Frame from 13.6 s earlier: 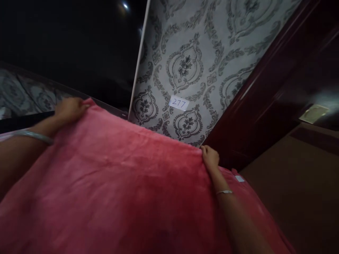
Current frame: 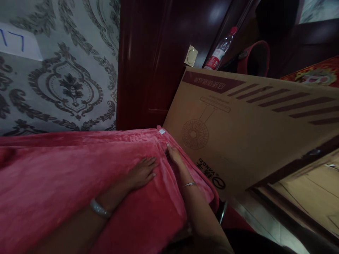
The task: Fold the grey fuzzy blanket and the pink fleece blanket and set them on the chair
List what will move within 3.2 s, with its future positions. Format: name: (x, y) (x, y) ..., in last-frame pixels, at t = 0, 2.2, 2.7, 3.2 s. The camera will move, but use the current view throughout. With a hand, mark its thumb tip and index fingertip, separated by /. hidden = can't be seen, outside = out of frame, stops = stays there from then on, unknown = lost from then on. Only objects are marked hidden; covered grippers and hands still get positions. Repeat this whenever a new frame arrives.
pink fleece blanket: (79, 187) hidden (31, 224) (32, 249)
left hand: (154, 174)/(159, 164) outside outside (57, 162)/(55, 166)

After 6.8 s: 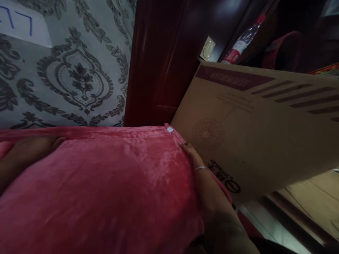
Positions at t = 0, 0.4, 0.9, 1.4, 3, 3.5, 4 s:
pink fleece blanket: (101, 190) (101, 191) (99, 203) (81, 206) outside outside outside
right hand: (180, 144)/(181, 146) (205, 173)/(201, 170) (209, 184)/(205, 171) (209, 184)/(211, 181) (194, 172)/(191, 161) outside outside

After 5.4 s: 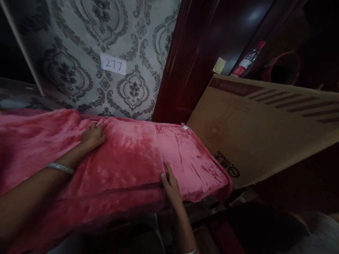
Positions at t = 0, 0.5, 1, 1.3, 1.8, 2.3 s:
pink fleece blanket: (101, 159) (120, 155) (134, 149) (161, 152) (175, 159) (179, 161)
left hand: (105, 135)/(104, 124) (147, 128)/(154, 125) (152, 126)/(154, 126) (172, 118)/(174, 117) (181, 129)/(183, 127) (176, 134)/(178, 127)
right hand: (161, 173)/(164, 163) (157, 177)/(164, 162) (160, 176)/(157, 166) (202, 160)/(198, 157) (208, 168)/(208, 166) (208, 168)/(208, 167)

